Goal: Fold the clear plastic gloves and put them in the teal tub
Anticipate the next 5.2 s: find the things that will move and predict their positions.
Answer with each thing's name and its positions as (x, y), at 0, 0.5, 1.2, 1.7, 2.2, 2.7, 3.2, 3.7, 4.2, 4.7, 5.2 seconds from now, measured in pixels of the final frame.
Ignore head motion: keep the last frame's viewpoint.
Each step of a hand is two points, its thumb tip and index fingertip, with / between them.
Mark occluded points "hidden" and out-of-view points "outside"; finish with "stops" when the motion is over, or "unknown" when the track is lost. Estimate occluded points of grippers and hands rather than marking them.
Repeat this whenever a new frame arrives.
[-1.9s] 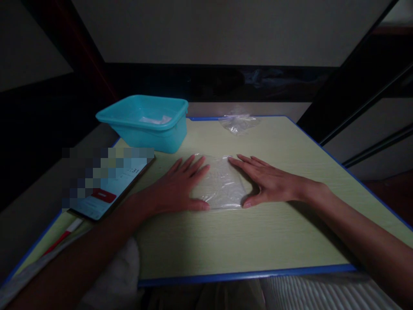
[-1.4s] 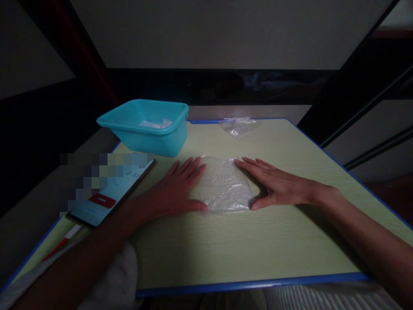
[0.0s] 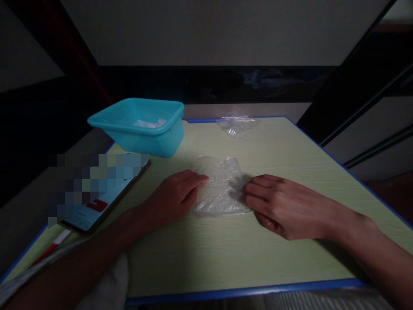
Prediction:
clear plastic glove: (221, 186) (220, 187) (220, 186) (220, 186) (220, 186) (220, 185) (220, 172) (218, 168) stops
left hand: (196, 187)/(208, 182) (197, 187)/(209, 182) (196, 187)/(209, 182) (196, 187)/(209, 183) (195, 183)/(206, 181) (193, 181)/(204, 177) (191, 177)/(196, 167) (188, 174)/(187, 157) stops
right hand: (254, 211)/(248, 209) (253, 214)/(254, 217) (253, 208)/(253, 213) (249, 194)/(238, 191) (249, 189)/(235, 188) (251, 190)/(237, 191) (241, 174)/(244, 180) (239, 165)/(242, 152) (244, 166)/(239, 153) (223, 185)/(224, 159) (223, 187)/(223, 161)

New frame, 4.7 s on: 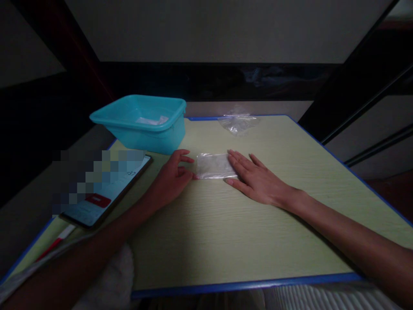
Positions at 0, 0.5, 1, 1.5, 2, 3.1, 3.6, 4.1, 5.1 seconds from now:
left hand: (191, 171)/(190, 155) (188, 170)/(191, 154) (226, 193)/(222, 167) (223, 193)/(217, 168) (221, 193)/(223, 178) (216, 200)/(227, 178) (219, 210)/(229, 185) stops
right hand: (225, 182)/(226, 157) (225, 184)/(225, 158) (224, 185)/(221, 160) (229, 178)/(225, 156) (250, 160)/(239, 152) (257, 179)/(242, 177) (258, 185)/(242, 186) (257, 190)/(241, 193) (253, 192)/(238, 194)

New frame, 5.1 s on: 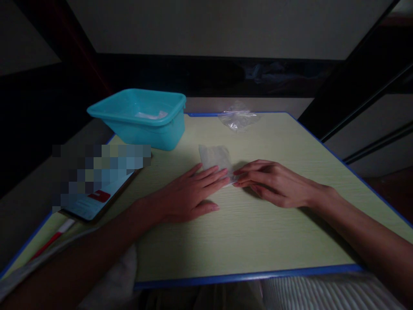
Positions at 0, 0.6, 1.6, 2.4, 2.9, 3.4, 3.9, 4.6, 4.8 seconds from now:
left hand: (218, 207)/(229, 181) (214, 209)/(226, 182) (202, 209)/(217, 182) (210, 180)/(211, 162) (211, 186)/(215, 179) (213, 190)/(211, 189) (213, 191)/(210, 189) (202, 189)/(204, 195) (202, 189)/(205, 195)
right hand: (252, 187)/(237, 190) (256, 184)/(241, 188) (249, 188)/(233, 186) (247, 187)/(231, 186) (242, 190)/(234, 188) (238, 186)/(238, 189) (235, 180)/(235, 181) stops

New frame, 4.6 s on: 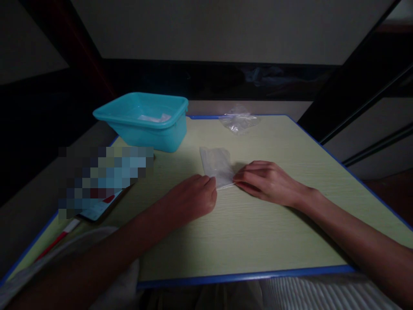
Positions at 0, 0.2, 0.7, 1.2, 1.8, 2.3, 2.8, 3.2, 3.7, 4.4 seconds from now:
clear plastic glove: (217, 167) (218, 167) (216, 167) (216, 166) (216, 164) (216, 164) (217, 165) (217, 168) (219, 179) (226, 177)
left hand: (204, 190)/(206, 196) (204, 190)/(206, 196) (203, 190)/(207, 194) (206, 185)/(210, 188) (211, 192)/(210, 190) (207, 185)/(208, 190) (207, 185)/(207, 190) (211, 188)/(209, 195) (212, 201)/(213, 196) (210, 184)/(213, 174)
right hand: (237, 183)/(236, 183) (237, 183)/(235, 183) (227, 191)/(227, 185) (227, 184)/(226, 183) (230, 180)/(229, 181) (230, 180)/(230, 180) (234, 179)/(232, 179) (236, 180)/(229, 176) (237, 188)/(234, 188) (241, 180)/(242, 183)

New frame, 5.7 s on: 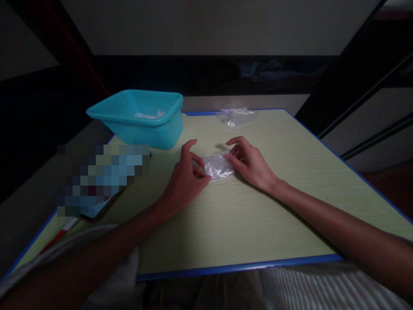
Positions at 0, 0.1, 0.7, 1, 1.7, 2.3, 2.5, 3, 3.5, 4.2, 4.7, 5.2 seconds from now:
left hand: (208, 177)/(199, 144) (208, 178)/(199, 144) (207, 176)/(197, 147) (205, 174)/(209, 164) (207, 184)/(207, 165) (213, 186)/(213, 171) (213, 185)/(214, 171) (209, 171)/(213, 172) (218, 167)/(212, 167) (210, 166)/(207, 142) (212, 173)/(212, 156) (209, 174)/(211, 156)
right hand: (226, 156)/(226, 148) (228, 153)/(227, 148) (212, 193)/(203, 168) (212, 197)/(204, 168) (215, 200)/(210, 164) (223, 176)/(217, 175) (225, 170)/(218, 172) (227, 161)/(221, 161) (226, 163)/(222, 145) (223, 169)/(215, 154) (223, 171)/(214, 153) (220, 172)/(213, 154)

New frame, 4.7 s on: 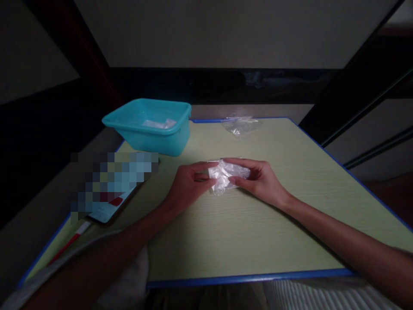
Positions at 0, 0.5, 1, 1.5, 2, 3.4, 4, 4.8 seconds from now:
clear plastic glove: (226, 176) (224, 176) (222, 171) (211, 151) (210, 109) (161, 123) (166, 134) (161, 132)
teal plastic tub: (151, 127) (151, 127) (151, 127) (151, 127) (151, 127) (161, 130) (172, 134) (171, 134)
left hand: (219, 181)/(219, 164) (215, 182)/(218, 164) (210, 182)/(215, 165) (205, 171)/(206, 159) (198, 163)/(200, 164) (181, 164)/(188, 136) (187, 167)/(200, 145) (187, 166)/(200, 147)
right hand: (229, 180)/(221, 161) (226, 180)/(219, 163) (225, 174)/(218, 159) (218, 151)/(201, 140) (219, 107)/(201, 94) (167, 112)/(160, 113) (165, 129)/(156, 128) (167, 142)/(153, 135)

